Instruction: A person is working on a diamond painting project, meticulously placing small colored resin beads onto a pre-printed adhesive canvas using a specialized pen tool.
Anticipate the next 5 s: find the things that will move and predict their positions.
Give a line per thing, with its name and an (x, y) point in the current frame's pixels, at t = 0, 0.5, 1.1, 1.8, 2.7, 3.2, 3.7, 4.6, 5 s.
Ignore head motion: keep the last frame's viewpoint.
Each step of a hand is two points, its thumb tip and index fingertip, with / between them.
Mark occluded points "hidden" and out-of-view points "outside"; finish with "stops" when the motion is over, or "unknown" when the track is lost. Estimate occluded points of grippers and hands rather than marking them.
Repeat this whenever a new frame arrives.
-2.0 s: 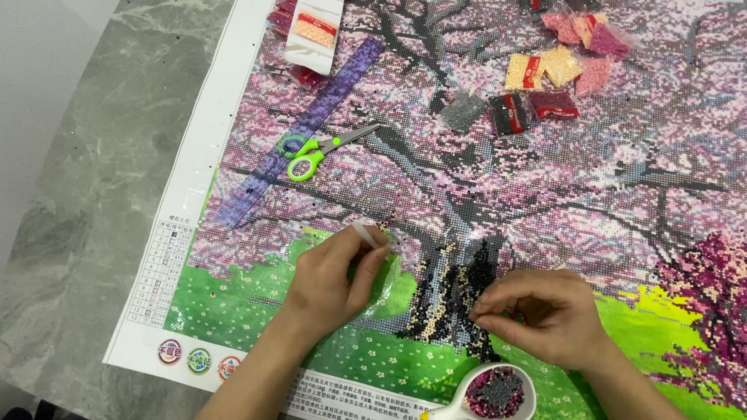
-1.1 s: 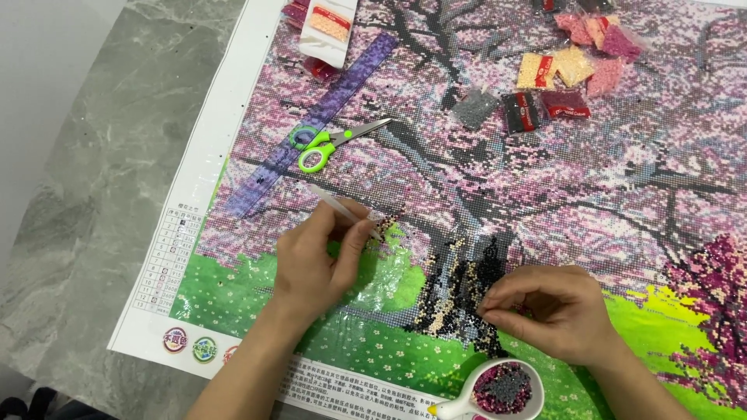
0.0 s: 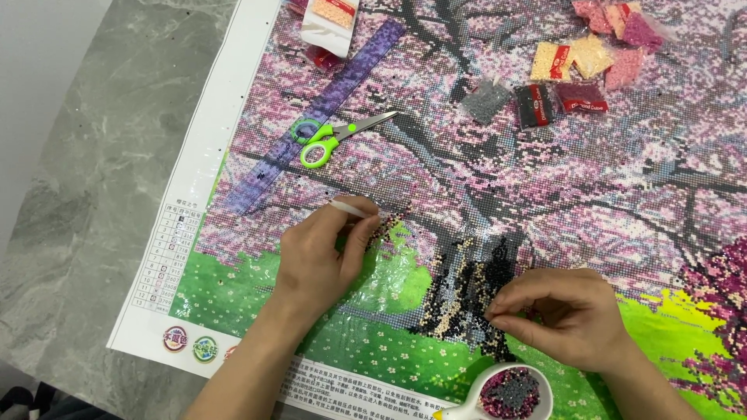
translucent white diamond painting pen: (358, 211) (359, 212) (357, 220) (357, 220) (357, 255) (358, 272) (410, 386) (427, 397) (407, 331)
left hand: (372, 220)/(372, 211) (374, 220)/(374, 212) (382, 224)/(383, 214) (380, 226)/(381, 215) (372, 273)/(379, 260) (379, 287)/(380, 276) (471, 376)/(466, 367) (488, 384)/(483, 372) (446, 345)/(447, 327)
right hand: (495, 324)/(496, 308) (495, 325)/(495, 308) (493, 324)/(494, 310) (489, 324)/(491, 313) (493, 323)/(494, 310) (493, 323)/(496, 310) (492, 348)/(497, 332) (500, 336)/(498, 325) (495, 355)/(497, 339)

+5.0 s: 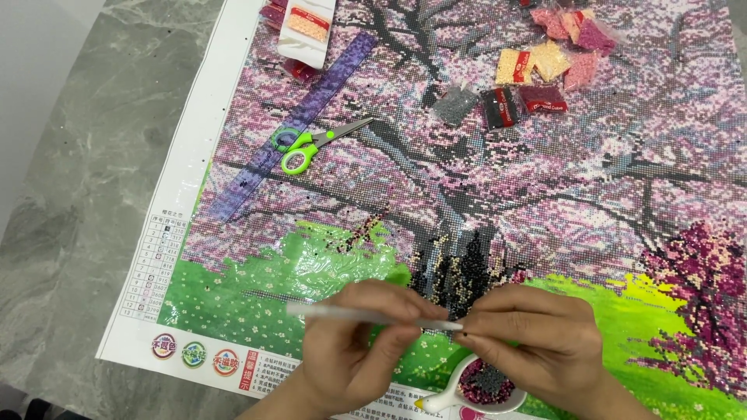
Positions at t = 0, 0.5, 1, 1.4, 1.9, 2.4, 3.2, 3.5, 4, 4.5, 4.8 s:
translucent white diamond painting pen: (376, 317) (385, 307) (390, 306) (400, 306) (376, 267) (388, 246) (395, 247) (398, 250) (395, 253) (381, 257) (386, 267)
left hand: (412, 328)/(412, 312) (412, 328)/(423, 308) (416, 324)/(427, 305) (419, 326)/(437, 309) (402, 277)/(412, 267) (404, 258)/(410, 247) (410, 259)/(414, 249) (412, 261)/(416, 250) (412, 263)/(416, 254) (397, 276)/(400, 270) (396, 284)/(397, 277)
right hand: (464, 339)/(465, 323) (458, 351)/(456, 338) (457, 350)/(454, 338) (453, 351)/(446, 337) (460, 309)/(459, 297) (486, 273)/(469, 273) (481, 277)/(466, 276) (476, 278)/(464, 275) (470, 283)/(454, 274) (462, 283)/(466, 273) (460, 280)/(465, 270)

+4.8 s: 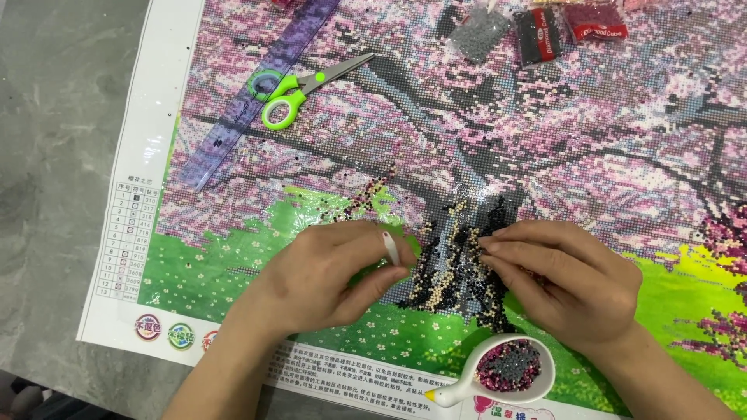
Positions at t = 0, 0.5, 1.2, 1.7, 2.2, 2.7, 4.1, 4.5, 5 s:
translucent white diamond painting pen: (392, 250) (396, 252) (369, 219) (386, 233) (370, 247) (407, 290) (398, 271) (394, 278) (398, 280)
left hand: (405, 272)/(407, 263) (409, 273)/(407, 268) (394, 249)/(398, 231) (400, 254)/(404, 234) (401, 273)/(402, 257) (410, 301)/(413, 292) (406, 283)/(404, 283) stops
right hand: (484, 261)/(490, 250) (486, 260)/(489, 251) (486, 260)/(487, 253) (489, 264)/(489, 262) stops

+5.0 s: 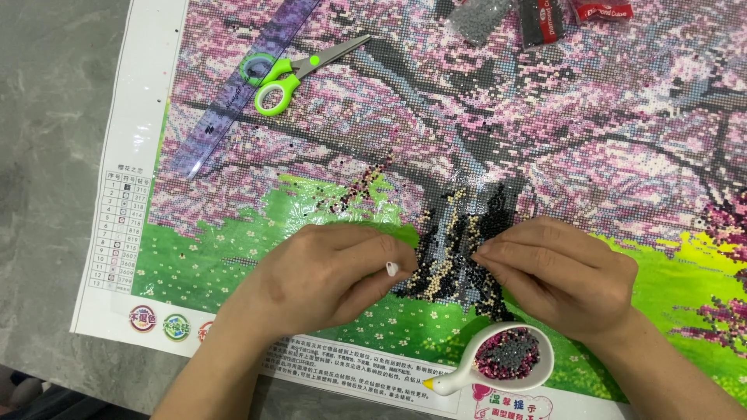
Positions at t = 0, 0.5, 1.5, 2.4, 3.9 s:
translucent white diamond painting pen: (393, 270) (393, 271) (358, 347) (354, 341) (360, 313)
left hand: (400, 272)/(404, 273) (407, 277)/(406, 278) (394, 313)/(399, 308) (394, 310)/(403, 308) (393, 293)/(399, 291)
right hand: (476, 259)/(485, 254) (477, 261)/(484, 255) (541, 261)/(546, 260) (527, 263)/(529, 258) (522, 265)/(525, 260)

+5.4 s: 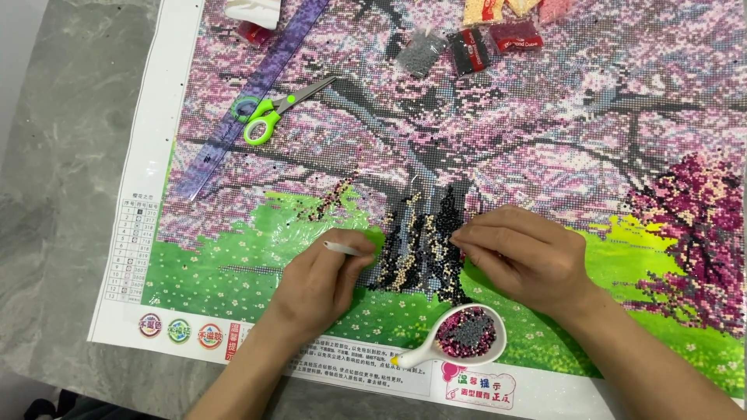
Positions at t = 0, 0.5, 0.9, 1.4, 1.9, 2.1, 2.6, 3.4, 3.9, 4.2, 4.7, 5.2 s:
translucent white diamond painting pen: (347, 250) (351, 250) (351, 250) (351, 254) (322, 242) (402, 285) hidden (569, 186) (543, 180) (543, 153) (539, 166) (539, 176)
left hand: (376, 253)/(376, 247) (375, 254)/(374, 250) (375, 254)/(374, 250) (375, 253)/(374, 250) (346, 254)/(351, 247) (372, 283)/(375, 273) (485, 302)/(486, 286) (508, 239)/(510, 230) (509, 233)/(510, 228) (483, 218)/(483, 209) (495, 221)/(495, 214) (498, 224)/(501, 216)
right hand: (459, 237)/(455, 238) (460, 237)/(455, 238) (460, 237)/(455, 238) (459, 238)/(453, 239) (464, 240)/(466, 235) (516, 219)/(529, 213) (667, 241)/(695, 233) (582, 269)/(592, 257) (583, 272)/(585, 263) (594, 264)/(589, 259) (590, 264)/(584, 261) (588, 263)/(580, 261)

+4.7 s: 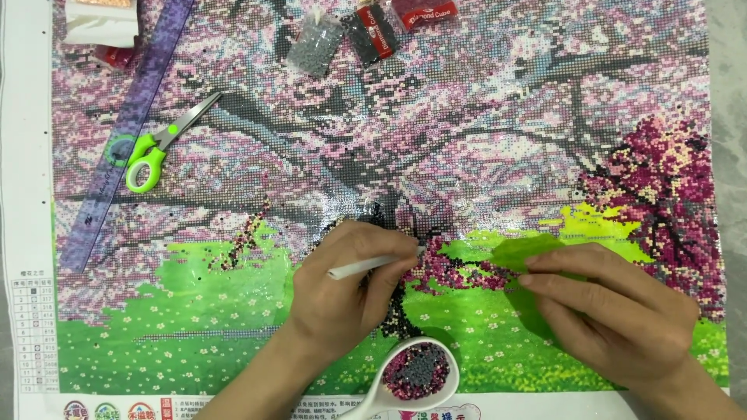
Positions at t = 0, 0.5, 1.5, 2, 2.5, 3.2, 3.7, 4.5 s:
translucent white diamond painting pen: (373, 262) (382, 271) (419, 265) (440, 260) (299, 267) (197, 373) stops
purple plastic ruler: (130, 119) (130, 119) (130, 119) (130, 119) (130, 119) (141, 102) (268, 125) (438, 209)
left hand: (413, 256)/(411, 248) (417, 258)/(420, 247) (431, 249)/(436, 249) (410, 250)/(441, 247) (281, 313)/(282, 280) (94, 217)/(36, 184) (112, 254)/(197, 247) (419, 294)/(430, 255)
right hand: (534, 284)/(526, 282) (532, 282)/(522, 282) (526, 280)/(519, 281) (518, 284)/(514, 287) (550, 320)/(537, 316) (529, 316)/(524, 306) (528, 290)/(513, 279) (505, 235)/(481, 202)

